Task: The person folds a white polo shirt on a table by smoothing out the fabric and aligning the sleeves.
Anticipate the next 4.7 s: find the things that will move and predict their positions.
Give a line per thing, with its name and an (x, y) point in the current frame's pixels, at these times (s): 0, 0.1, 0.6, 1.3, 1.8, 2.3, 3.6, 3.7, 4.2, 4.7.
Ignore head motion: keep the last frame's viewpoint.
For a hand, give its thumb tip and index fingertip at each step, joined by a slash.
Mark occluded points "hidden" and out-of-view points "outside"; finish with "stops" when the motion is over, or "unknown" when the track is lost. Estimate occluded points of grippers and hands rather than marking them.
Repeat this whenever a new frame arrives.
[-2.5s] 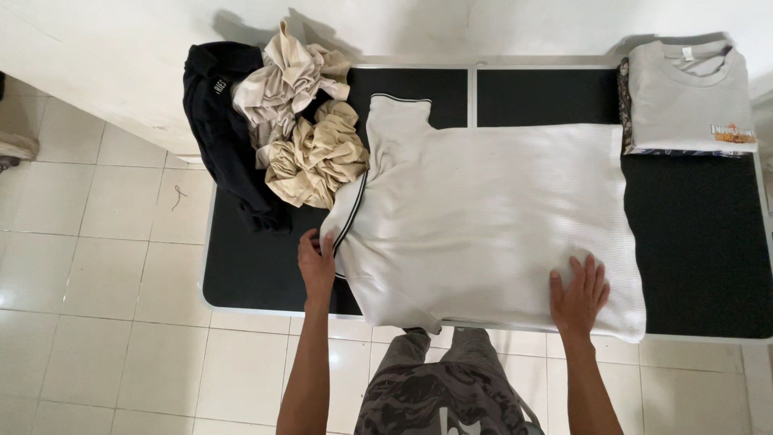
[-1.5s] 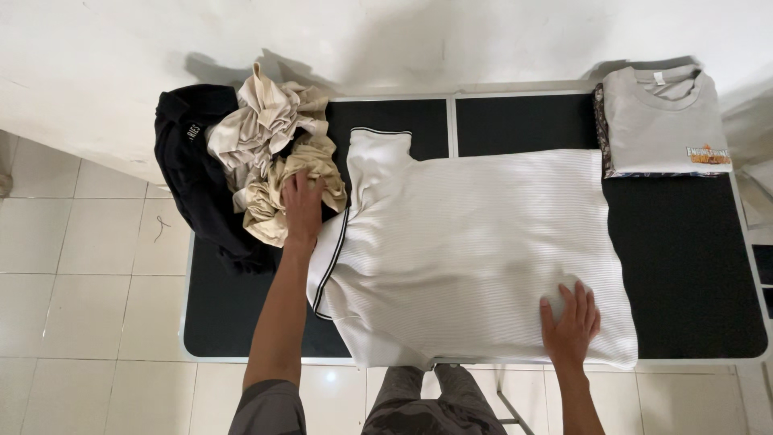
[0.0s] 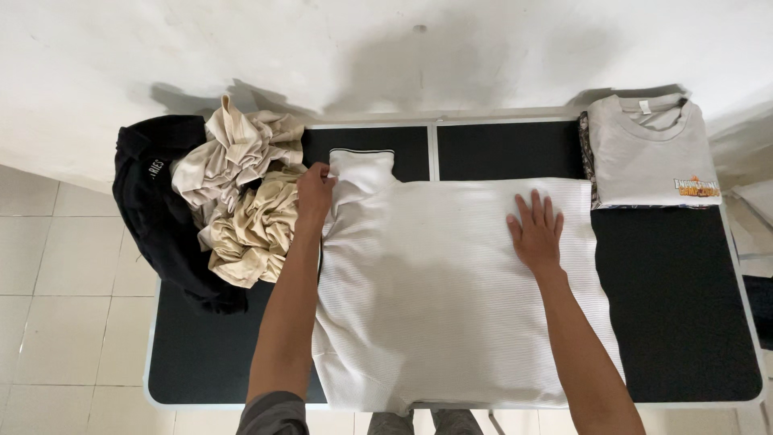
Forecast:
crumpled tan garment: (256, 231) (256, 231) (256, 231) (256, 231) (238, 232) (248, 230) stops
left hand: (336, 176)/(330, 168) (335, 178)/(327, 175) (318, 198)/(310, 202) (304, 205)/(299, 192) (267, 222)/(272, 200) (313, 219)/(297, 214) (289, 287)/(285, 290) (277, 287)/(274, 291) (278, 273)/(271, 278) (313, 325)/(302, 336)
right hand: (510, 219)/(519, 198) (510, 218)/(519, 197) (509, 214)/(517, 193) (508, 211)/(516, 191) (509, 210)/(517, 190) (509, 209)/(518, 189) (577, 276)/(593, 278) (580, 277)/(592, 282) (581, 278)/(593, 283) (573, 325)/(600, 330)

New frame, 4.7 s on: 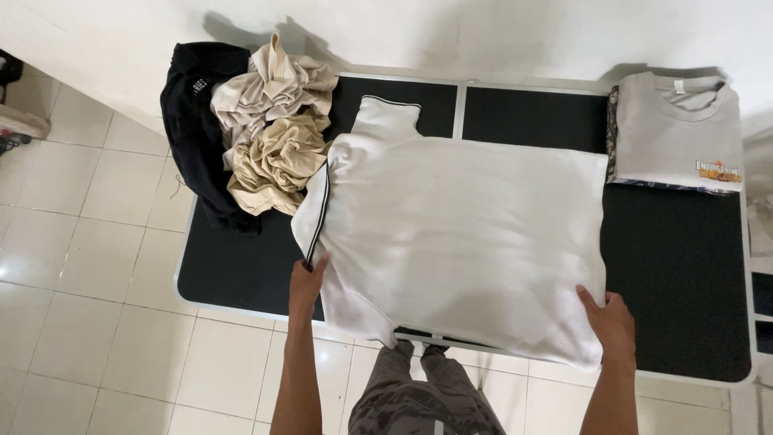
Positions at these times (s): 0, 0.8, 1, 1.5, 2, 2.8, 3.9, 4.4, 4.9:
left hand: (327, 256)/(316, 268) (313, 288)/(316, 311) (324, 291)/(319, 315) (334, 311)/(323, 332) (334, 321)/(330, 336) (374, 285)/(361, 274) (431, 262)/(410, 234) stops
right hand: (577, 290)/(603, 300) (584, 330)/(599, 340) (578, 336)/(595, 350) (578, 354)/(591, 366) (591, 353)/(600, 361) (536, 317)/(547, 303) (516, 278)/(529, 253) (550, 248)/(552, 234) (564, 222)/(585, 205)

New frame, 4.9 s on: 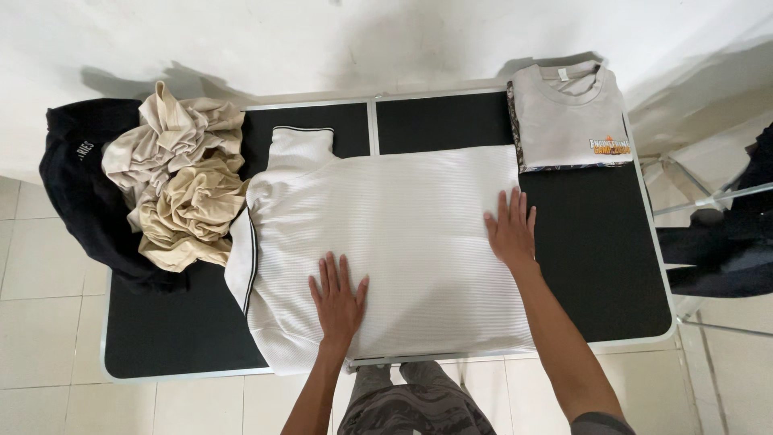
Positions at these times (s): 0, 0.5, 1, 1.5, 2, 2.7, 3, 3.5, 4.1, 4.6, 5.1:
left hand: (365, 279)/(340, 257) (372, 283)/(351, 257) (366, 284)/(348, 259) (391, 309)/(371, 283) (285, 301)/(259, 290) (286, 303)/(261, 291) (331, 290)/(302, 276) (274, 266)/(258, 257) (214, 239)/(213, 247) (250, 252)/(235, 243) (297, 332)/(283, 315)
right hand: (486, 213)/(503, 192) (460, 207)/(467, 183) (479, 204)/(479, 195) (436, 267)/(450, 241) (493, 247)/(516, 229) (496, 246)/(513, 227) (457, 264)/(468, 241) (457, 264)/(469, 241) (456, 262)/(467, 239) (459, 263)/(471, 240) (501, 305)/(515, 284)

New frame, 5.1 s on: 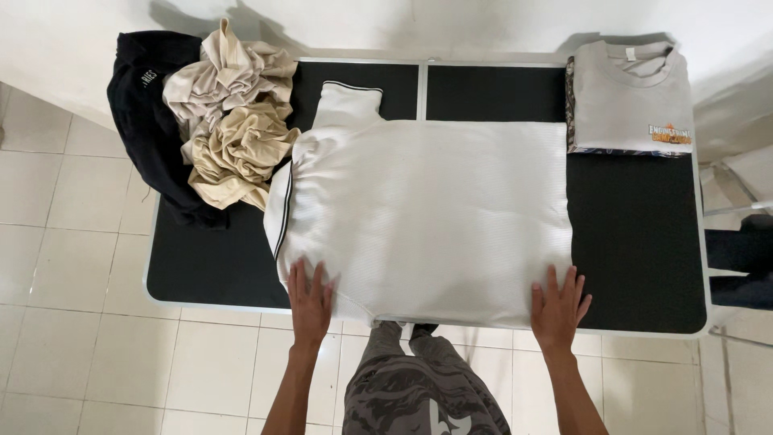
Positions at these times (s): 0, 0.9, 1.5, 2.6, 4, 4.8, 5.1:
white polo shirt: (423, 220) (425, 221) (423, 221) (428, 223) (426, 201) stops
left hand: (331, 283)/(320, 265) (312, 313)/(297, 312) (293, 316)/(305, 330) (311, 318)/(299, 313) (329, 237)/(311, 227) (325, 223)/(311, 217) (319, 224)/(299, 209)
right hand: (534, 287)/(552, 268) (559, 321)/(578, 320) (561, 325)/(564, 325) (564, 323)/(571, 317) (561, 252)/(570, 255) (568, 245)/(571, 252) (563, 245)/(570, 252)

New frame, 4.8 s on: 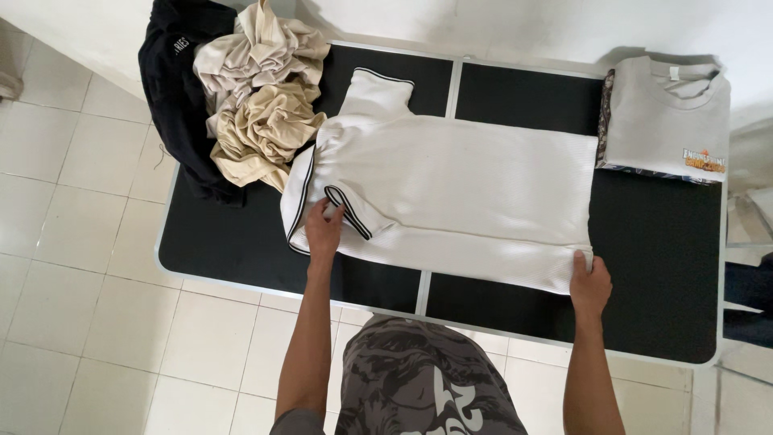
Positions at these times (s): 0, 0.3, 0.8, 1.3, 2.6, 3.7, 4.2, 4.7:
left hand: (341, 205)/(328, 198) (336, 206)/(318, 188) (347, 193)/(341, 187) (344, 203)/(328, 188) (339, 188)/(333, 183) (308, 216)/(311, 217) (310, 206)/(306, 207) (351, 182)/(343, 180)
right hand: (579, 253)/(582, 260) (575, 252)/(580, 260) (579, 251)/(581, 257) (577, 250)/(578, 260) (576, 246)/(579, 250) (580, 274)/(583, 277) (578, 264)/(583, 275) (578, 252)/(582, 258)

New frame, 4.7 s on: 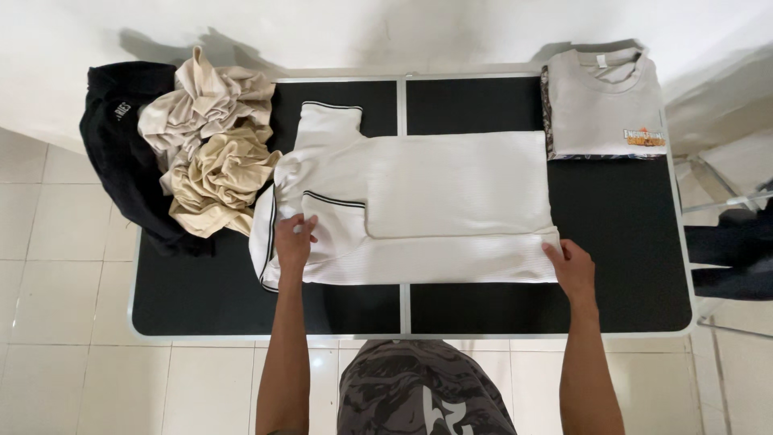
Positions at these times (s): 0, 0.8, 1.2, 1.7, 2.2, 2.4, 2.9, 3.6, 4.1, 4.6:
left hand: (313, 217)/(305, 216) (293, 264)/(284, 257) (284, 267)/(273, 265) (288, 273)/(288, 283) (271, 277)/(270, 282) (260, 276)/(258, 274) (250, 275)/(256, 278) (278, 255)/(269, 254) (281, 274)/(284, 280) (268, 281)/(262, 291)
right hand: (545, 245)/(551, 249) (547, 266)/(559, 268) (551, 262)/(554, 264) (543, 270)/(553, 264) (550, 268)/(558, 262) (554, 263)/(559, 261) (557, 260)/(559, 257) (548, 260)/(559, 258) stops

